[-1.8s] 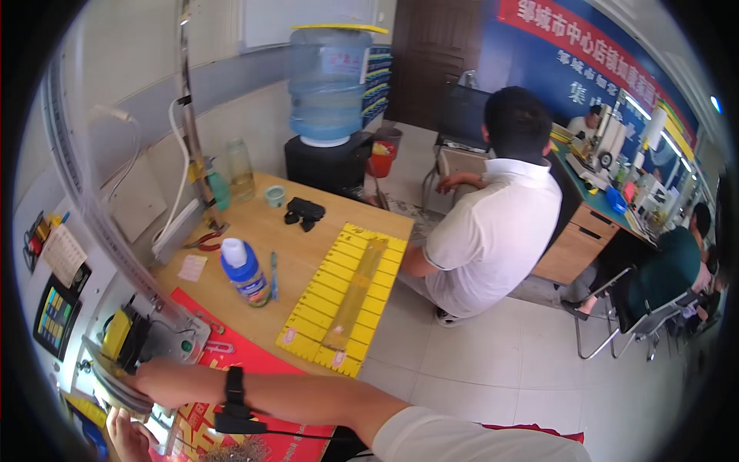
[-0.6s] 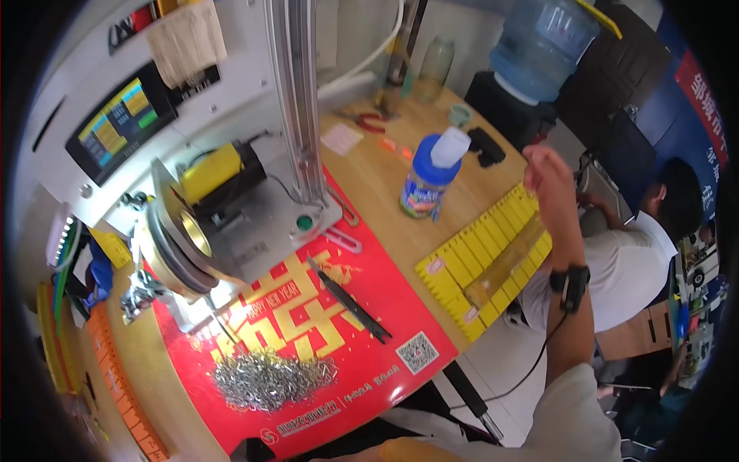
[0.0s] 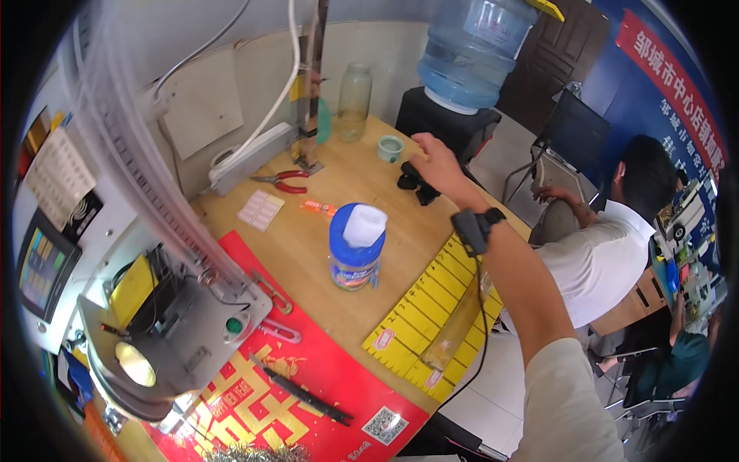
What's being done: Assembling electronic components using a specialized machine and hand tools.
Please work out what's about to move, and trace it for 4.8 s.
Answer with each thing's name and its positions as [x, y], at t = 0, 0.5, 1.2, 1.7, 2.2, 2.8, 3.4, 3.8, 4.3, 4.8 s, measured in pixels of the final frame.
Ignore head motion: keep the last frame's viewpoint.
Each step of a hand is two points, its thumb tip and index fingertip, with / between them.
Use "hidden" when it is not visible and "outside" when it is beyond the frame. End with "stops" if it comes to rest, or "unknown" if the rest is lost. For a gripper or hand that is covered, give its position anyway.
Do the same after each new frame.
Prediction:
small pale green ceramic teacup: [389, 148] [385, 146] [483, 275] hidden hidden hidden [533, 228] [387, 145] [378, 143] [378, 143]
left hand: outside outside outside outside outside outside outside outside outside outside/[364, 459]
right hand: [409, 157]/[415, 137] [382, 156]/[393, 126] [464, 311]/[462, 213] outside unknown

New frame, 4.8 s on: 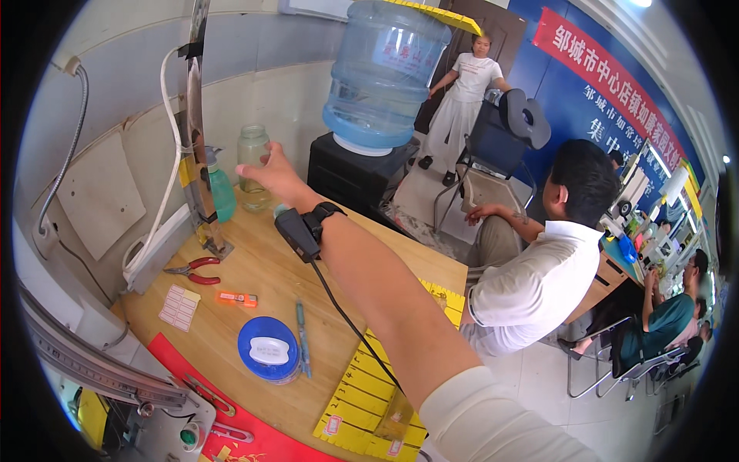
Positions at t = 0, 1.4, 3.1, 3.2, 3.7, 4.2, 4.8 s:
small pale green ceramic teacup: [282, 210] [282, 210] [282, 210] [282, 210] [290, 214] [339, 232] hidden
tall clear glass jar: [254, 167] [326, 193] [267, 167] stops
right hand: [237, 168]/[269, 143] [334, 208]/[318, 176] [262, 181]/[284, 150] [275, 195]/[298, 159] [286, 227]/[295, 184] [336, 257]/[340, 186] outside

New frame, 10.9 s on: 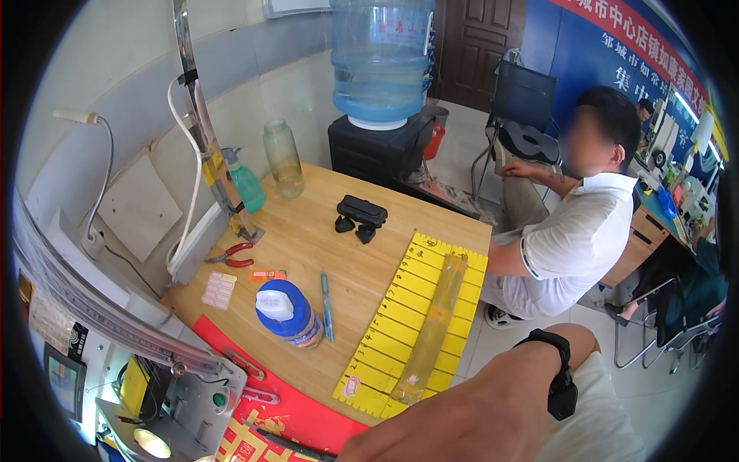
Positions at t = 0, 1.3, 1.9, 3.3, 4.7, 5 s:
small pale green ceramic teacup: hidden outside [381, 454] outside hidden hidden
right hand: outside [402, 403]/[390, 305] [403, 417]/[389, 333] [358, 450]/[320, 383] unknown

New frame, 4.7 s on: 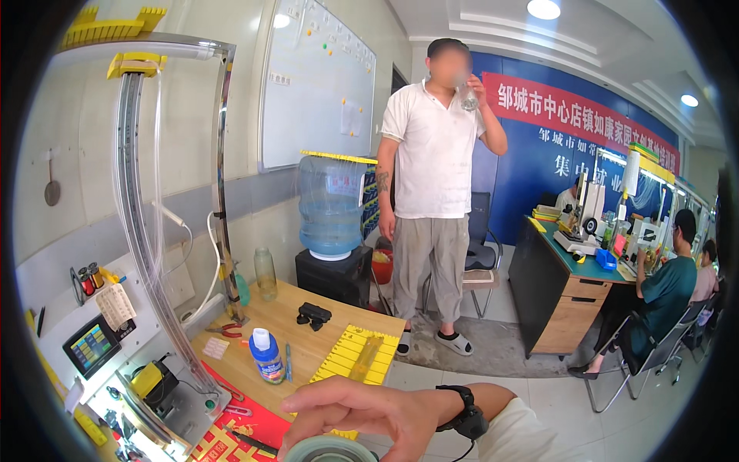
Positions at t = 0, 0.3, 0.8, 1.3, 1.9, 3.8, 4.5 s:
small pale green ceramic teacup: [329, 453] [325, 459] [321, 442] hidden hidden [282, 304] [282, 304]
left hand: outside outside outside/[210, 457] unknown
right hand: outside/[280, 398] outside/[272, 397] outside/[276, 360] outside/[286, 458] outside [315, 388]/[306, 383] outside

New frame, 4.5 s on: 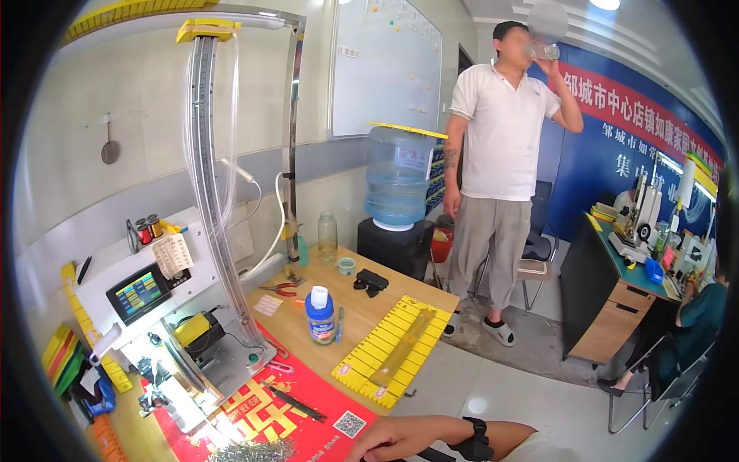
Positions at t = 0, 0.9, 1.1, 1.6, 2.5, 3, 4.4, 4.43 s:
right hand: [365, 459]/outside outside outside/[461, 460] outside outside/[371, 457] [315, 352]/[338, 366] [317, 430]/[331, 430] [317, 430]/[331, 430]

